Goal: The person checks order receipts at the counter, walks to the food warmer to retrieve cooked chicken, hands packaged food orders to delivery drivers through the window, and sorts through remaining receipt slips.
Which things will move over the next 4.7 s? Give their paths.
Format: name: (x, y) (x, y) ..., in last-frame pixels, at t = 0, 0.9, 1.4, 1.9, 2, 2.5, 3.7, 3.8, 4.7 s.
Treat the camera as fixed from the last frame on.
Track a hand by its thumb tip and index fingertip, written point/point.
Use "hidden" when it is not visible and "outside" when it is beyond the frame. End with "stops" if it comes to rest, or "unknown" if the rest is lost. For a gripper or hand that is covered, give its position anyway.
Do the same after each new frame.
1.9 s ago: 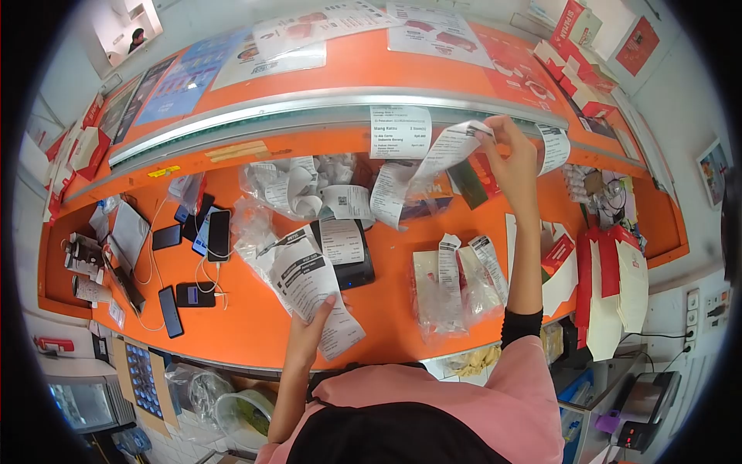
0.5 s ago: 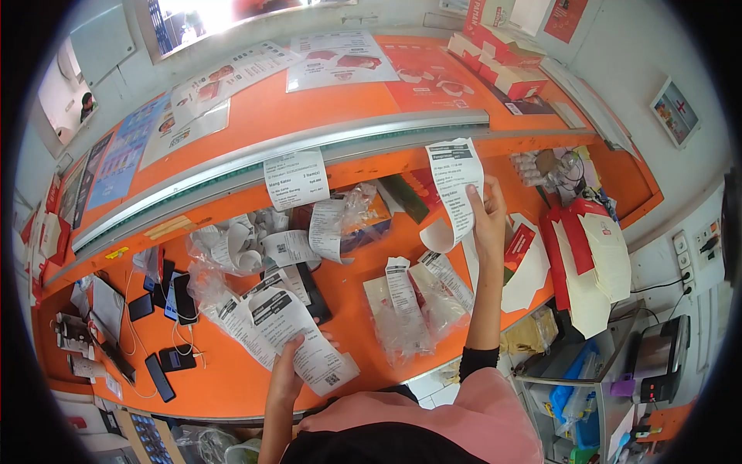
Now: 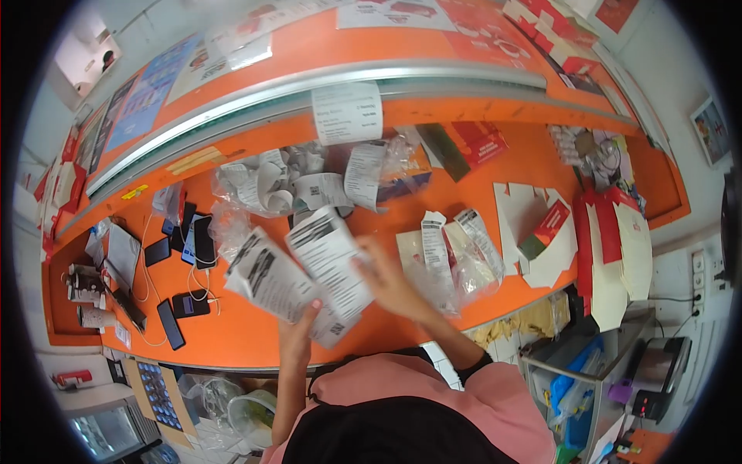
stack of order receipts: (278, 284) (304, 299) (278, 310) (266, 314) (262, 308) (258, 291) (250, 280) (236, 292) (203, 331)
white order receipt: (330, 261) (312, 298) hidden hidden hidden hidden hidden hidden hidden
left hand: (320, 303)/(308, 280) (302, 314)/(301, 297) (262, 305)/(285, 292) (237, 302)/(258, 290) (223, 294)/(247, 278) (228, 272)/(238, 264) (242, 278)/(252, 270) (228, 288)/(235, 280) (201, 327)/(202, 323)
right hand: (353, 262)/(353, 245) (326, 302)/(322, 273) (304, 321)/(311, 283) (311, 338)/(305, 327) (310, 336)/(305, 326) (316, 329)/(312, 319) (311, 306)/(308, 303) (329, 308)/(324, 303) (391, 276)/(396, 247)

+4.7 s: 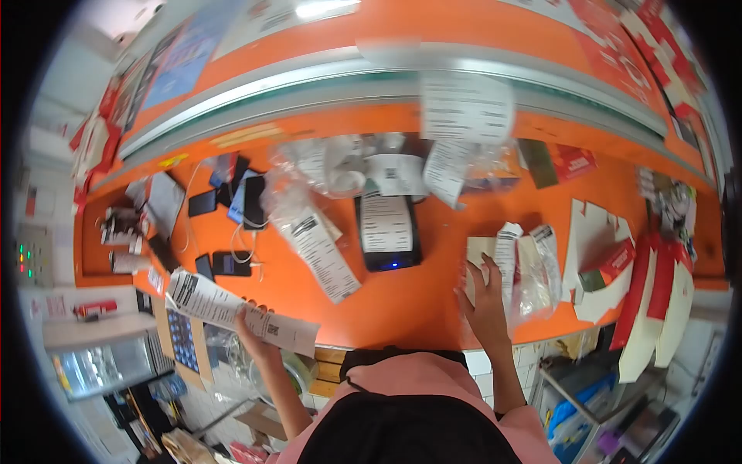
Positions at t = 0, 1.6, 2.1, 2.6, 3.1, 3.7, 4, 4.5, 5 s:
stack of order receipts: (241, 314) (267, 258) (281, 257) (297, 256) (313, 255) (308, 280) stops
bagged orange food box with receipt: (311, 238) outside outside outside outside outside outside outside outside
bagged red and cream food box with receipt: (492, 284) (492, 284) (492, 284) (492, 284) (492, 284) (492, 284) (492, 284) (489, 279) (641, 261)
left hand: (239, 311)/(242, 304) (275, 267)/(285, 271) unknown

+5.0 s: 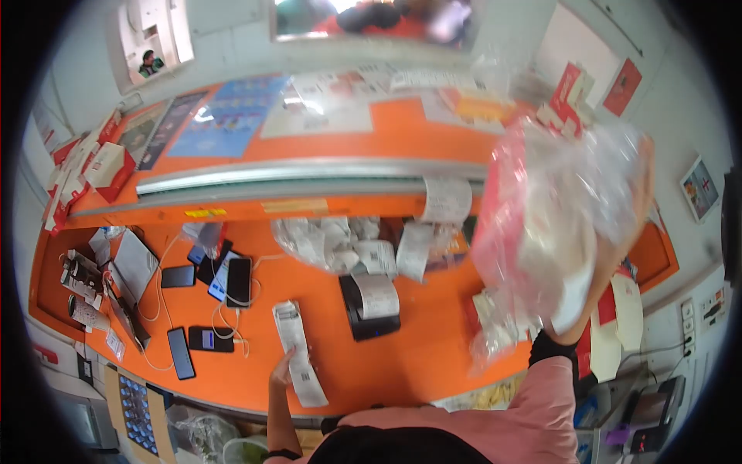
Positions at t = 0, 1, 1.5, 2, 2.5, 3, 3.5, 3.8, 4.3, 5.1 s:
stack of order receipts: (299, 354) (319, 345) (327, 341) (342, 335) (340, 326) stops
bagged red and cream food box with receipt: (539, 220) (366, 121) (366, 121) (366, 121) hidden hidden hidden hidden hidden hidden
long curled printed receipt: (377, 296) (377, 296) (377, 296) (377, 296) (336, 334) (305, 328) (230, 329) (269, 334) (330, 382) (373, 410)
clear plastic bag of used receipts: (327, 244) (327, 244) (327, 244) (327, 244) (327, 244) (327, 244) (327, 252) (315, 253) (325, 255) (325, 255)
left hand: (292, 346)/(306, 348) (307, 342)/(313, 337) (331, 354)/(304, 339) (343, 347)/(321, 331) (331, 332)/(343, 319) (302, 335)/(284, 323) (212, 342)/(194, 337) (262, 336)/(225, 322) (313, 408)/(288, 349) (390, 389)/(390, 388)
right hand: (623, 151)/(614, 135) (363, 309)/(361, 291) (389, 329)/(397, 312) (381, 332)/(393, 307) (347, 335)/(339, 334) (390, 285)/(390, 276) (319, 227)/(321, 215) (307, 240)/(310, 241) (370, 345)/(364, 337) (415, 391)/(413, 387)

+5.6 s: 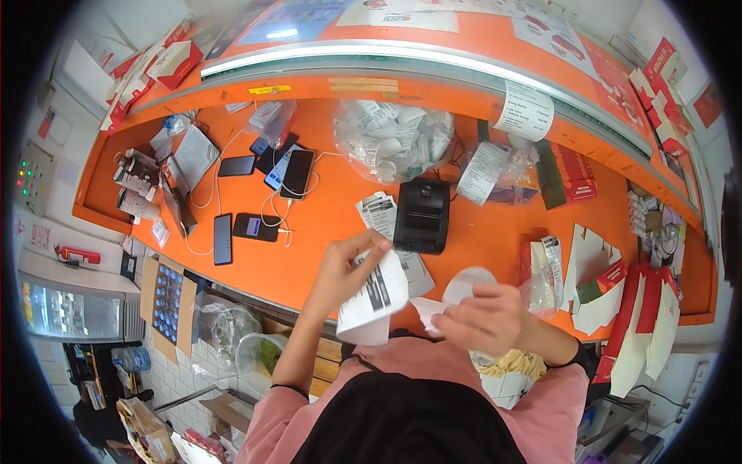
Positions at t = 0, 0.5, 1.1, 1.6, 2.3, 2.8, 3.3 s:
long curled printed receipt: (374, 295) (337, 286) (395, 273) (345, 300) (338, 300) (346, 286) (342, 283)
torn-off order receipt: (454, 297) (408, 225) (444, 122) (454, 100) (460, 100) (469, 99) (470, 98)
left hand: (383, 250)/(384, 253) (328, 219)/(330, 222) (390, 216)/(396, 211) (333, 253)/(344, 264) (326, 254)/(335, 265) (324, 254)/(332, 259) (301, 249)/(308, 245)
right hand: (442, 321)/(440, 318) (478, 228)/(479, 210) (467, 55)/(463, 46) (472, 77)/(464, 70) (496, 92)/(485, 74) (502, 109)/(490, 78) (359, 325)/(356, 314)

